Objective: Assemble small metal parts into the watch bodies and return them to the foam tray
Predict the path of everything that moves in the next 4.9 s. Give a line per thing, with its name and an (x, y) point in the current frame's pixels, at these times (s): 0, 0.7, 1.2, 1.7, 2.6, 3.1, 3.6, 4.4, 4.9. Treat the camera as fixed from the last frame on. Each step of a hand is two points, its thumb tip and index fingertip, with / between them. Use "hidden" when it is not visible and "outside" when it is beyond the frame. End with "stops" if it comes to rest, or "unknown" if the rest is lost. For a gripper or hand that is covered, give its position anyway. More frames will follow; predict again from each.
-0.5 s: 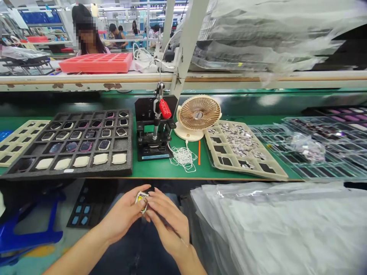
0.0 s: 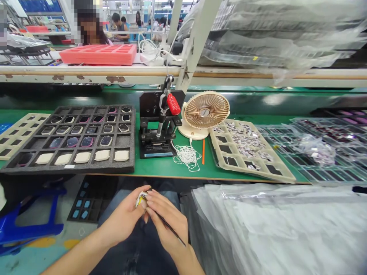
black tweezers: (170, 228) (170, 227) (175, 232) (179, 234) (219, 183) outside outside (187, 246) (176, 251)
cream watch body with yellow-edged battery: (142, 199) (143, 201) (147, 201) (150, 206) (147, 198) hidden hidden (154, 228) (152, 212)
cream watch back cover: hidden hidden hidden hidden hidden hidden hidden (166, 219) (157, 213)
left hand: (149, 199)/(152, 188) (148, 200)/(151, 189) (147, 202)/(152, 191) (150, 197)/(155, 191) (145, 189)/(153, 185) unknown
right hand: (151, 211)/(146, 205) (151, 211)/(146, 205) (153, 214)/(149, 208) (161, 218)/(157, 209) (206, 169)/(198, 168) outside outside (166, 229)/(170, 224) (158, 225)/(157, 216)

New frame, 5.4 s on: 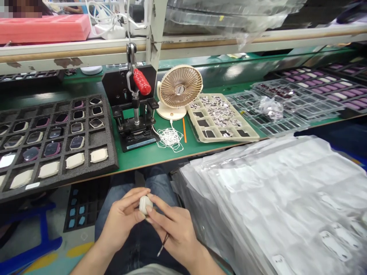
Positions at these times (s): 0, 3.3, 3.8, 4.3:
black tweezers: (164, 242) (230, 117) (243, 113) (261, 109)
cream watch body with yellow-edged battery: (144, 205) hidden hidden (145, 193)
cream watch back cover: (147, 205) hidden hidden (146, 196)
right hand: (153, 218)/(147, 210) (223, 125)/(226, 123) (232, 126)/(240, 128) (239, 109)/(244, 113)

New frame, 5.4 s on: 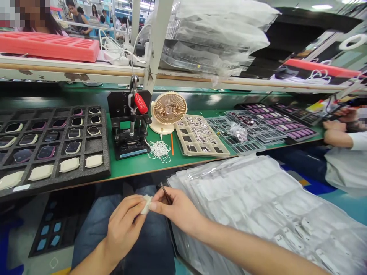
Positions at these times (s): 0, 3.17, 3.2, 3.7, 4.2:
black tweezers: (166, 194) hidden hidden (168, 153) (168, 149)
cream watch body with yellow-edged battery: (146, 204) (142, 163) (142, 163) (133, 140) (132, 141)
closed cream watch body: hidden hidden hidden (158, 153) (149, 159)
right hand: (147, 208)/(154, 203) (144, 145)/(138, 145) (147, 145)/(141, 144) (162, 155)/(156, 144) (154, 161)/(146, 154)

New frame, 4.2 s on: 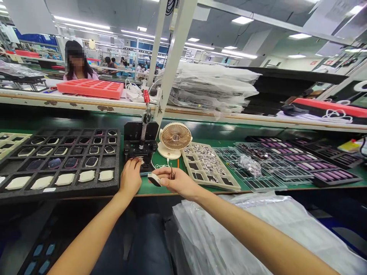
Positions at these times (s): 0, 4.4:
black tweezers: (171, 172) (222, 171)
closed cream watch body: (154, 180) (158, 229)
left hand: (137, 169)/(142, 160) (161, 231)/(154, 219)
right hand: (158, 181)/(151, 175) (217, 171)/(218, 171)

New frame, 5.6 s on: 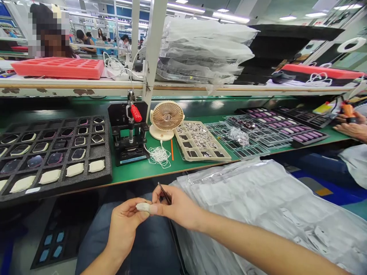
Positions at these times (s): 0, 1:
black tweezers: (165, 194) (125, 189)
closed cream watch body: (145, 207) (98, 192)
left hand: (150, 212)/(146, 203) (100, 185)/(104, 180)
right hand: (147, 211)/(155, 206) (113, 196)/(108, 184)

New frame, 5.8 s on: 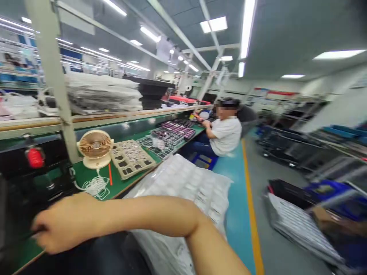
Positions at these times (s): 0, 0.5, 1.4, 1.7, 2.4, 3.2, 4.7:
black tweezers: hidden hidden (83, 254) (83, 258) outside (107, 184) (128, 173)
cream watch body with yellow-edged battery: hidden hidden (50, 261) (50, 264) (47, 269) outside (65, 257)

